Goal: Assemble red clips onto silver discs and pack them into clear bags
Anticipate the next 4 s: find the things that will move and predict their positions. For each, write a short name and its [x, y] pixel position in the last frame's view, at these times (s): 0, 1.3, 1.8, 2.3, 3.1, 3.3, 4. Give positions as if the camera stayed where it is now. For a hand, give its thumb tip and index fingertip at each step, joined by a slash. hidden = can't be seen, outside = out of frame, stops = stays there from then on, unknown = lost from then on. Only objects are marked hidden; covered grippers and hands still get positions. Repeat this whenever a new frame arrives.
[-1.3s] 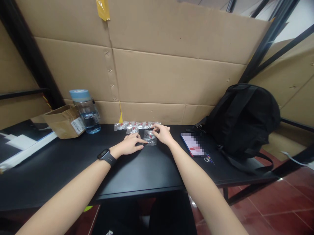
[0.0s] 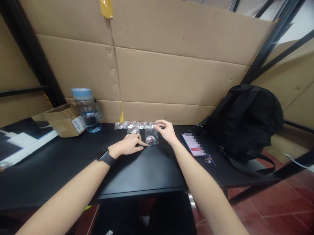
clear plastic bag: [152, 136] [152, 126] [174, 127] [173, 123] stops
left hand: [143, 148]/[148, 146] [146, 138]/[149, 132] [145, 144]/[149, 140] [145, 145]/[149, 141] [143, 145]/[147, 141] [142, 143]/[143, 142] [142, 144]/[144, 142]
right hand: [155, 127]/[155, 124] [158, 126]/[161, 120] [177, 129]/[177, 125] [168, 131]/[170, 131] [148, 146]/[147, 139] [148, 147]/[146, 140] [151, 142]/[149, 142]

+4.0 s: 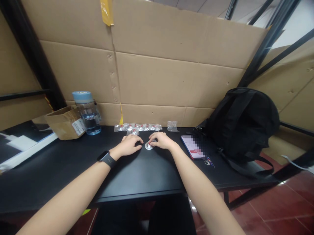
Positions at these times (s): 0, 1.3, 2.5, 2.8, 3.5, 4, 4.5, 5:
silver disc: [153, 142] [153, 142] [153, 142] [153, 143] [150, 132] [146, 136] [158, 139] [159, 141]
silver disc: [149, 146] [149, 137] [159, 139] [159, 142] stops
red clip: [149, 143] [146, 137] [144, 145] [144, 145] hidden hidden [144, 144] [144, 146]
red clip: hidden [152, 144] [152, 144] [153, 143] [147, 131] [144, 136] [145, 142] [145, 145]
left hand: [141, 146]/[143, 144] [145, 138]/[145, 138] [140, 145]/[141, 147] [141, 145]/[142, 146] [146, 140]/[147, 138] [144, 139]/[143, 140] [141, 144]/[141, 145] [144, 146]/[143, 146]
right hand: [150, 144]/[149, 144] [146, 139]/[147, 138] [160, 145]/[158, 140] [158, 147]/[152, 138] [147, 133]/[150, 131] [145, 142]/[146, 131] [158, 144]/[158, 138] [159, 146]/[158, 142]

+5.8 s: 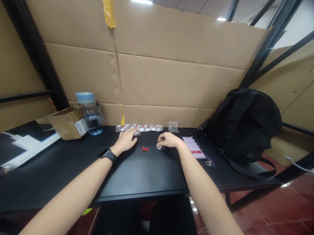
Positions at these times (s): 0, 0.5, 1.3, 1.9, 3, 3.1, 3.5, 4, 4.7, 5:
clear plastic bag: [136, 133] [140, 135] [147, 138] [147, 137] [155, 131] [156, 128] [150, 131] [145, 138] [141, 127] [140, 128]
silver disc: [137, 133] [140, 135] [147, 138] [147, 137] [154, 137] stops
red clip: [145, 149] [145, 149] [143, 153] [140, 154] stops
red clip: [146, 148] [146, 148] [144, 152] stops
left hand: [137, 138]/[140, 132] [138, 141]/[141, 135] [144, 154]/[145, 153] [144, 142]/[147, 136] [146, 149]/[149, 145] [146, 149]/[149, 145] [146, 138]/[145, 128] [145, 137]/[143, 135] [141, 130]/[141, 132] [141, 130]/[140, 133]
right hand: [159, 146]/[159, 144] [155, 143]/[154, 140] [151, 140]/[149, 137] [151, 135]/[149, 136] [160, 125]/[157, 126] [161, 124]/[159, 124] [155, 125]/[153, 126] [148, 137]/[149, 128] [145, 138]/[139, 133] [147, 133]/[144, 133]

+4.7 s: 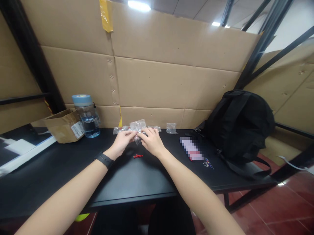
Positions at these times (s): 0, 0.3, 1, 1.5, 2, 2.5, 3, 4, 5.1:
clear plastic bag: [138, 129] [138, 130] [139, 134] [143, 137] [142, 134] [142, 135] [144, 137] [171, 126] [171, 126]
left hand: [139, 132]/[139, 134] [138, 132]/[138, 134] [133, 127]/[138, 129] [141, 137]/[144, 134] [139, 136]/[140, 128] [140, 136]/[141, 130] [142, 141]/[146, 134] [142, 139]/[143, 130] [142, 141]/[144, 134]
right hand: [143, 140]/[137, 135] [144, 135]/[142, 135] [145, 137]/[143, 139] [149, 135]/[148, 136] [145, 137]/[144, 137] [146, 138]/[144, 138] [146, 138]/[144, 138] [174, 130]/[171, 130] [155, 139]/[154, 139]

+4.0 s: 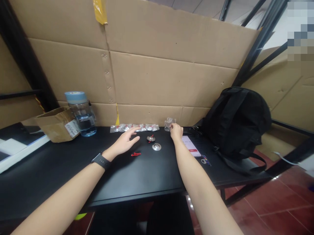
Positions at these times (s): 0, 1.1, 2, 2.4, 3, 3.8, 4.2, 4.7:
silver disc: [151, 138] [151, 139] [142, 137] [144, 139] [157, 144] [156, 146] stops
red clip: [135, 155] [135, 155] [135, 155] [135, 155] [135, 155] [135, 155] [138, 160] [143, 164]
red clip: [137, 153] [137, 153] [137, 153] [137, 153] [137, 153] [137, 153] [137, 155] [144, 164]
red clip: [152, 136] hidden [138, 137] [137, 140] [125, 156] [132, 156] [136, 157] [136, 155]
left hand: [140, 137]/[141, 128] [140, 139]/[142, 133] [139, 138]/[140, 139] [138, 140]/[139, 143] [131, 149]/[135, 150] [132, 154]/[130, 157] [134, 162]/[131, 161] [138, 164]/[140, 164]
right hand: [172, 128]/[169, 128] [153, 137]/[152, 137] [139, 143]/[140, 136] [143, 146]/[140, 138] [160, 149]/[157, 142] [155, 149]/[155, 142] [155, 144]/[155, 140] [154, 143]/[155, 140]

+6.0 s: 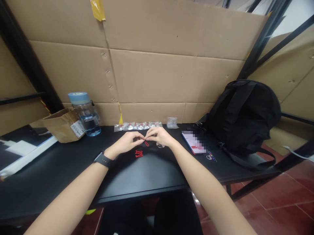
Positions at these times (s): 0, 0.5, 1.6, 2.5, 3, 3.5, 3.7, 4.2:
clear plastic bag: [158, 124] [158, 124] [158, 124] [157, 125] [145, 131] [146, 136] [143, 137] [150, 132]
silver disc: [149, 138] [156, 141] [160, 144] stops
silver discs with red clips: [158, 124] [158, 124] hidden hidden [144, 131] [143, 134] [143, 133] [152, 138]
red clip: [147, 143] [143, 145] [139, 152] [140, 154] stops
left hand: [144, 140]/[145, 140] [142, 143]/[141, 144] [139, 155]/[143, 154] [142, 153]/[144, 152] [141, 135]/[141, 131] [144, 142]/[142, 132] [144, 143]/[141, 129] [143, 147]/[142, 127]
right hand: [146, 140]/[144, 139] [155, 137]/[153, 140] [155, 131]/[155, 129] [154, 130]/[153, 124] [150, 131]/[148, 131] [146, 133]/[148, 131] [147, 130]/[149, 129] [152, 128]/[152, 127]

